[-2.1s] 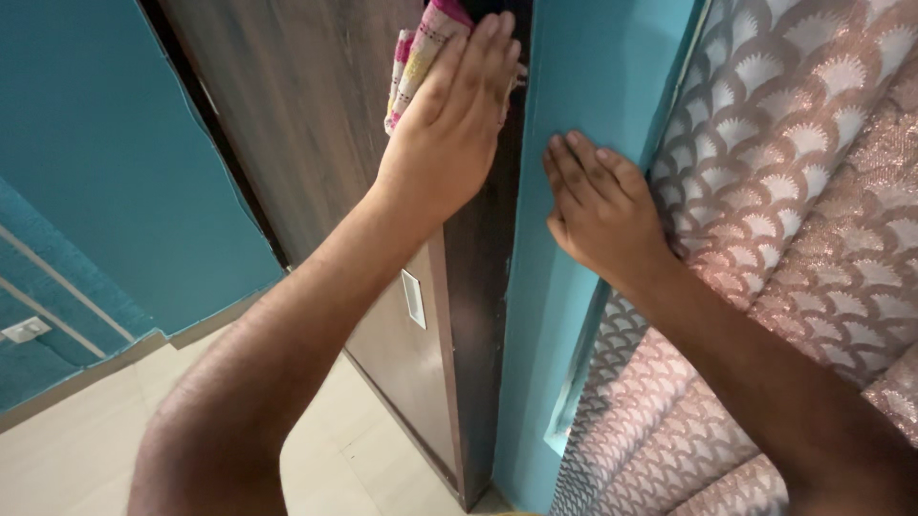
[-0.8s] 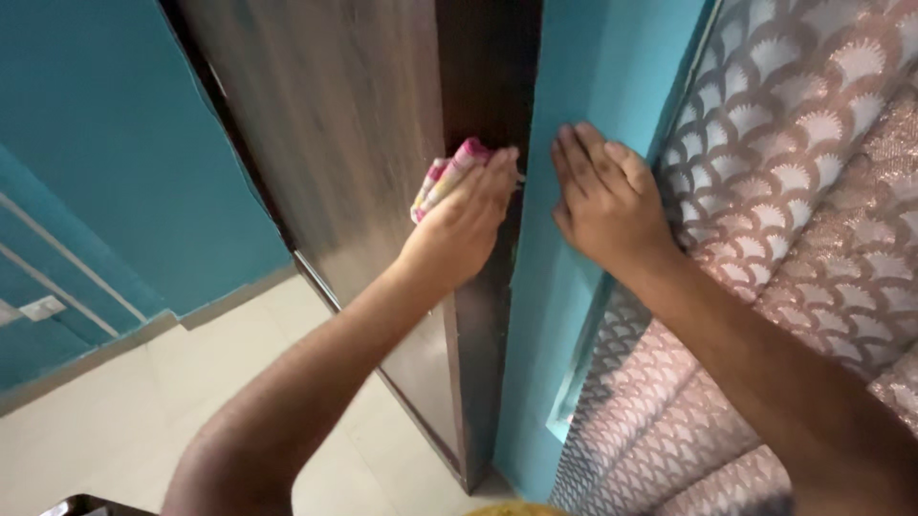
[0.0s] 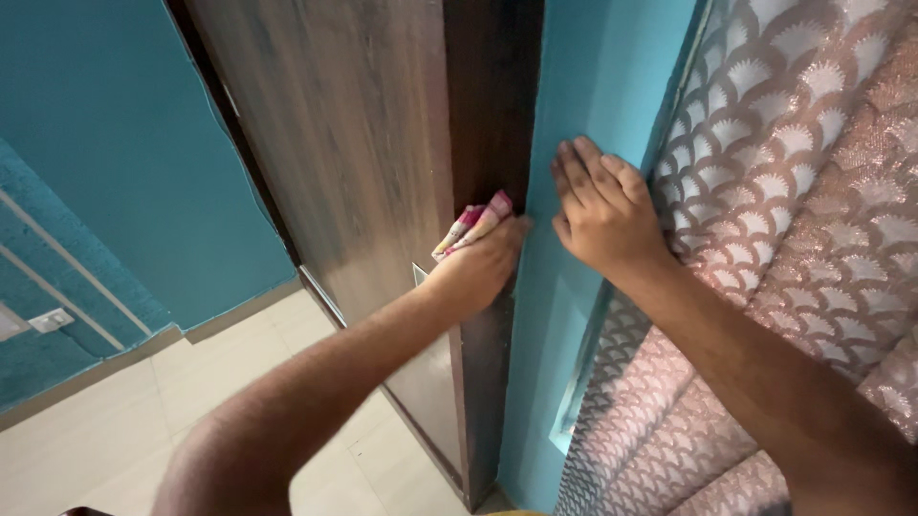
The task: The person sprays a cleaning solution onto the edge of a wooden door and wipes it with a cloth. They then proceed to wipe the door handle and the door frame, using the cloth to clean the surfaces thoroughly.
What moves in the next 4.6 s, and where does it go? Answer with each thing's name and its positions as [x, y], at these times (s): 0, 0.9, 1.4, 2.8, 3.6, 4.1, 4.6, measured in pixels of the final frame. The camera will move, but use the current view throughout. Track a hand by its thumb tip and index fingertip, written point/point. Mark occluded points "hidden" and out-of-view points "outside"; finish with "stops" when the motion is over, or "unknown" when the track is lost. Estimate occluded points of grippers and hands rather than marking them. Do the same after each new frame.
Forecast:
pink and yellow checked cloth: [475, 226] [478, 164] [494, 112] [500, 181] [503, 159] [518, 89] [485, 106]
left hand: [496, 273]/[503, 236] [489, 217]/[506, 169] [495, 148]/[505, 97] [502, 233]/[512, 166] [500, 177]/[515, 128] [491, 111]/[502, 53] [507, 148]/[508, 96]

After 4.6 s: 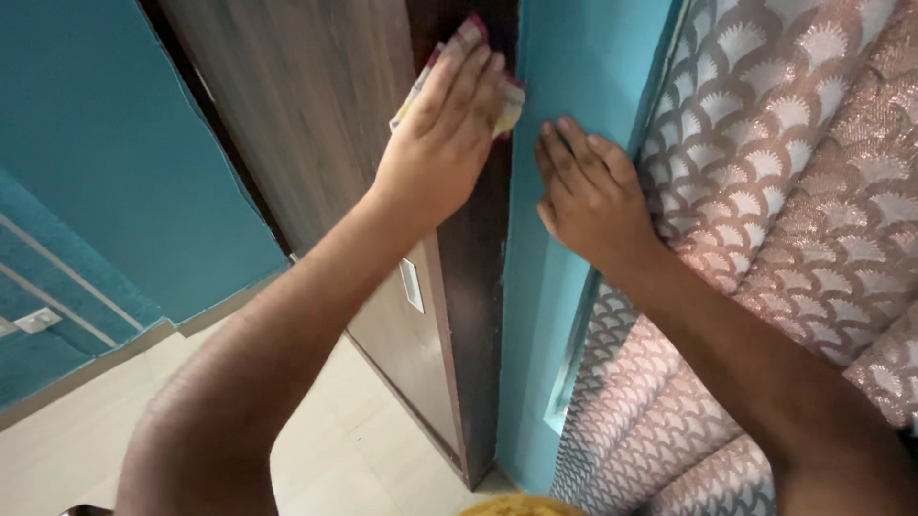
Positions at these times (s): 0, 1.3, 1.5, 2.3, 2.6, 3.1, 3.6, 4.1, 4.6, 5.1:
pink and yellow checked cloth: [462, 83] [488, 224] [488, 221] [504, 112] [507, 40] outside outside [490, 123] [474, 160] [479, 173]
left hand: [487, 127]/[486, 71] [506, 273]/[516, 238] [498, 266]/[510, 235] [502, 168]/[515, 129] [505, 94]/[523, 50] [503, 26]/outside [502, 38]/outside [515, 164]/[519, 112] [501, 241]/[506, 194] [427, 136]/[425, 78]
right hand: [551, 184]/[547, 142] [552, 185]/[552, 147] [551, 188]/[550, 147] [559, 183]/[554, 152] [556, 186]/[555, 152] [553, 187]/[552, 157] [553, 194]/[552, 161] [554, 203]/[549, 168] [497, 184]/[495, 138] [459, 214]/[497, 147]

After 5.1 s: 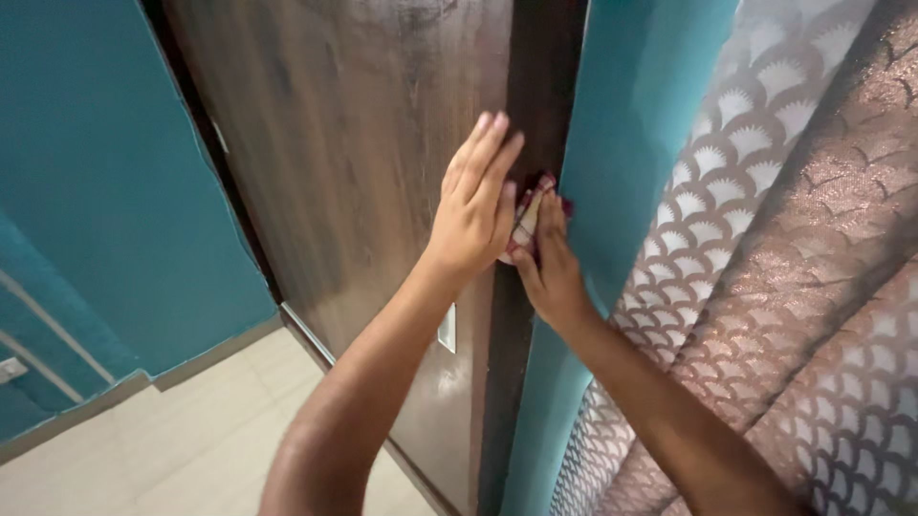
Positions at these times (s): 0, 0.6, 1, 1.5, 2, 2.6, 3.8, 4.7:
pink and yellow checked cloth: [532, 215] [537, 213] [537, 199] [548, 136] [561, 54] [541, 23] [557, 129] [545, 224]
left hand: [503, 185]/[512, 142] [521, 174]/[524, 126] [514, 174]/[518, 128] stops
right hand: [514, 248]/[548, 194] [506, 255]/[543, 195] [518, 224]/[542, 178] [534, 158]/[563, 105] [550, 60]/[583, 7] [518, 38]/outside [538, 150]/[567, 98] [528, 236]/[555, 197]

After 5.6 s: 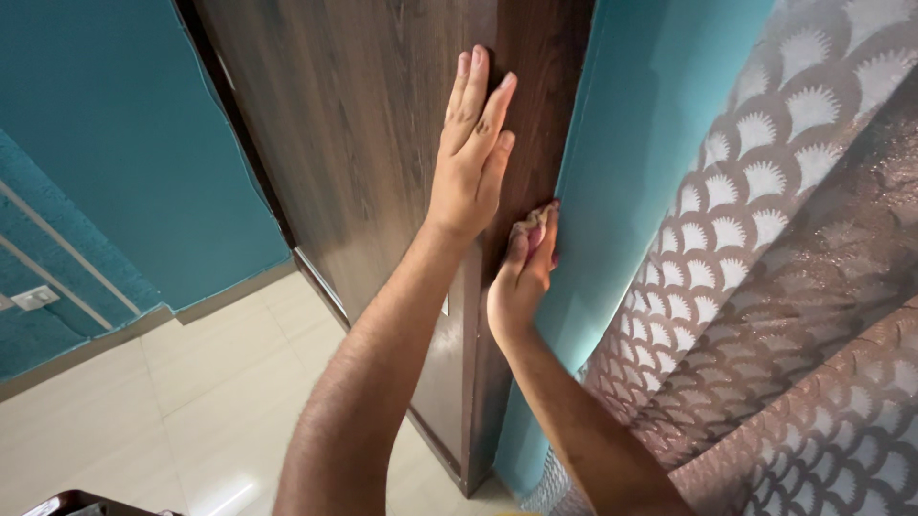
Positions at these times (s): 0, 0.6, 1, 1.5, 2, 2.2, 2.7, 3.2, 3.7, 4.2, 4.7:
pink and yellow checked cloth: [534, 234] [542, 155] [553, 83] outside outside outside [552, 41] [550, 104] [546, 158] [536, 215] [516, 251]
right hand: [524, 237]/[554, 207] [531, 161]/[564, 125] [542, 90]/[577, 46] outside outside [502, 13]/outside [526, 70]/[546, 4] [529, 117]/[557, 62] [526, 168]/[554, 124] [521, 224]/[547, 187] [500, 262]/[527, 229]

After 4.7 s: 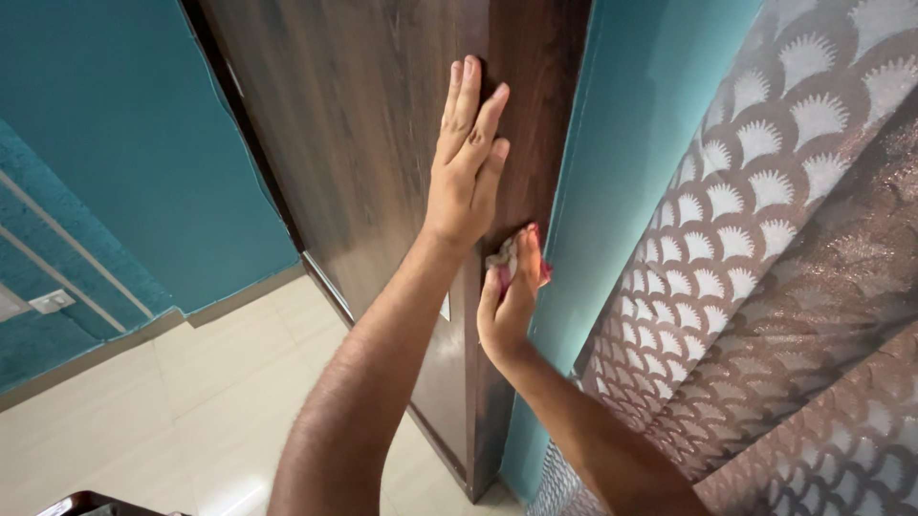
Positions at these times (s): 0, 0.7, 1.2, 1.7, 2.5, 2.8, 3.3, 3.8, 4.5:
pink and yellow checked cloth: [514, 258] [514, 293] [520, 302] [527, 293] [535, 233] [541, 175] [542, 91] [528, 99] [538, 147]
left hand: [501, 138]/[504, 89] [502, 136]/[508, 88] [505, 136]/[509, 85] [505, 136]/[508, 89] [499, 138]/[505, 87] [498, 136]/[505, 85] [497, 137]/[500, 84] [488, 149]/[482, 78] [497, 147]/[481, 76]
right hand: [497, 269]/[525, 236] [496, 311]/[510, 280] [511, 313]/[534, 282] [519, 297]/[542, 270] [528, 234]/[550, 201] [537, 176]/[563, 138] [530, 95]/[562, 42] [505, 107]/[533, 50] [517, 166]/[534, 115]

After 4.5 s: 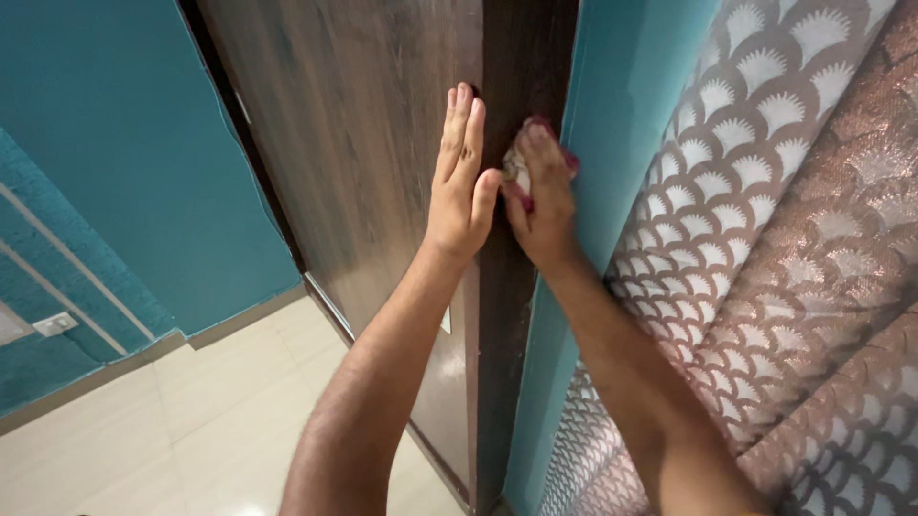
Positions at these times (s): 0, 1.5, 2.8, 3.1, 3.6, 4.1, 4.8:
pink and yellow checked cloth: [531, 165] [524, 254] [506, 303] [510, 301] [519, 302] [513, 304] [503, 258]
right hand: [512, 183]/[526, 136] [514, 260]/[536, 226] [489, 314]/[506, 286] [497, 313]/[513, 284] [511, 311]/[532, 282] [503, 304]/[528, 280] [490, 265]/[517, 227]

